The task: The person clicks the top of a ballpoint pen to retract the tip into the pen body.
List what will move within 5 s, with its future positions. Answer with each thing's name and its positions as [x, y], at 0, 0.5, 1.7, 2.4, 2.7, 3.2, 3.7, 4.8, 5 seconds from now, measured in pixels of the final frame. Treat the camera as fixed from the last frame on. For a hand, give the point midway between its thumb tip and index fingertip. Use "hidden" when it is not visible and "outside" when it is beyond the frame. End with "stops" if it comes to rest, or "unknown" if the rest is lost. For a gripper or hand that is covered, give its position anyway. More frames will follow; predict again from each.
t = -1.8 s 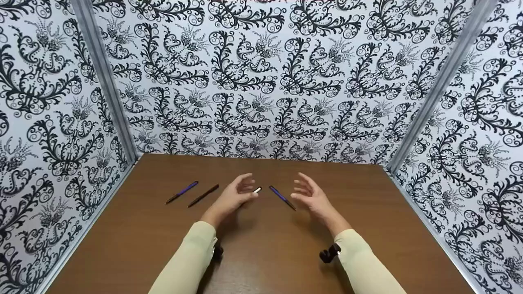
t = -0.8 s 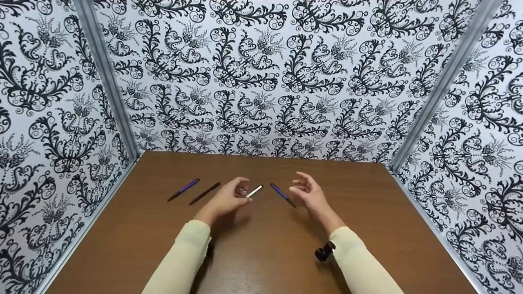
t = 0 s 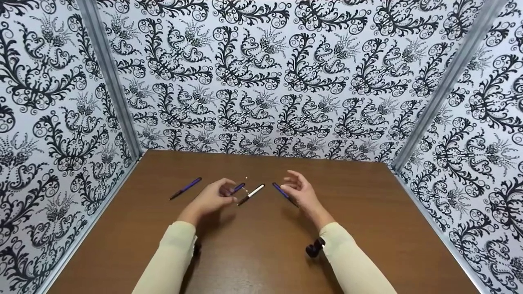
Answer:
left hand: [237, 195] [227, 195] [210, 192] [202, 191] [198, 191] [191, 190] [183, 191] [185, 188] [186, 188]
right hand: [286, 182] [278, 180] [262, 179] [254, 178] [249, 178] [241, 179] [230, 179] [219, 182] [217, 181]

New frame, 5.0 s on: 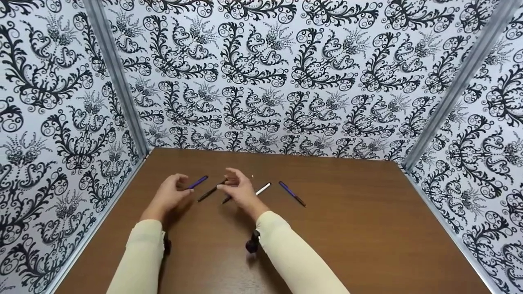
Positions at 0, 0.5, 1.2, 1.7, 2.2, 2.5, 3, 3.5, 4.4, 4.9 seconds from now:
blue ballpoint pen with black grip: [192, 186] [192, 186] [191, 185] [190, 186] [192, 184] [195, 180] [206, 176] [220, 172] [240, 170] [252, 174]
left hand: [192, 186] [193, 187] [194, 188] [189, 190] [190, 188] [194, 183] [205, 179] [219, 176] [239, 177] [253, 179]
right hand: [223, 179] [220, 177] [221, 176] [223, 176] [224, 177] [226, 175] [235, 169] [247, 165] [263, 162] [271, 162]

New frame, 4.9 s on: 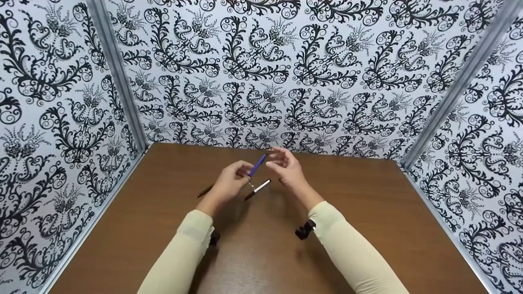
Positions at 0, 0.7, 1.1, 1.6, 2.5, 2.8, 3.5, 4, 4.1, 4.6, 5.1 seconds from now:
blue ballpoint pen with black grip: [253, 171] [262, 171] [265, 171] stops
left hand: [253, 176] [261, 178] stops

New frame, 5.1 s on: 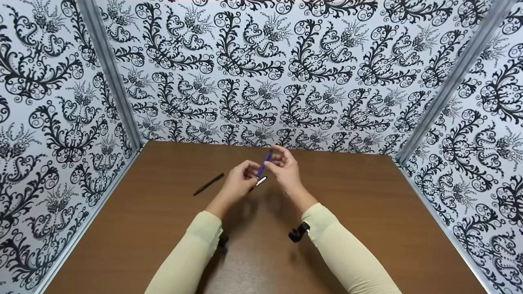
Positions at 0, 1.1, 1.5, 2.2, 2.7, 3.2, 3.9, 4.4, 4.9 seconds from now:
blue ballpoint pen with black grip: [262, 167] [241, 168] [232, 168] [217, 167] [206, 167] [199, 167] [191, 170] [189, 174] [190, 175]
left hand: [260, 177] [240, 177] [229, 176] [215, 175] [203, 174] [196, 174] [189, 176] stops
right hand: [270, 157] [258, 168] [253, 169] [253, 169] [255, 170] [257, 170] [259, 170] stops

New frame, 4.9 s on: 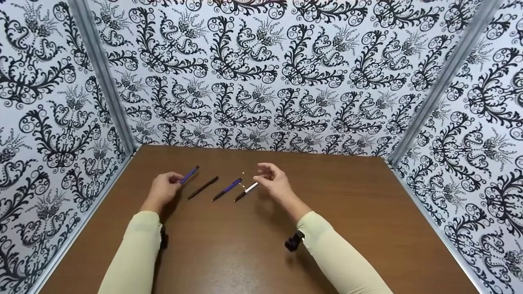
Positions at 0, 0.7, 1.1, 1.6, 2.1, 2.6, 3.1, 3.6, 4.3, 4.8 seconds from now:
left hand: [183, 184] [182, 187] [181, 187] [181, 188] [181, 186] [194, 180] [208, 181] [218, 181] [212, 182] [206, 185]
right hand: [257, 174] [257, 174] [258, 174] [258, 174] [259, 174] [263, 174] [267, 174] stops

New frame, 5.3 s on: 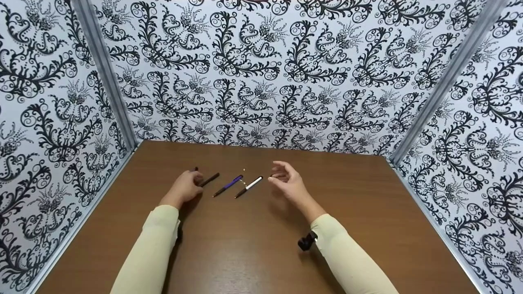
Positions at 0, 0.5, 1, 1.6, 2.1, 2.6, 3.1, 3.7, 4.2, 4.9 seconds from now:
black ballpoint pen: [204, 183] [204, 183] [204, 183] [205, 182] [214, 175] [226, 171] [237, 170] [246, 170] [251, 171] [255, 172]
left hand: [205, 186] [205, 187] [206, 187] [205, 184] [213, 179] [225, 176] [234, 176] [242, 176] [248, 177] [254, 177]
right hand: [272, 173] [273, 173] [273, 173] [274, 173] [274, 172] [276, 172] [275, 167] [270, 164] [269, 162] [266, 162]

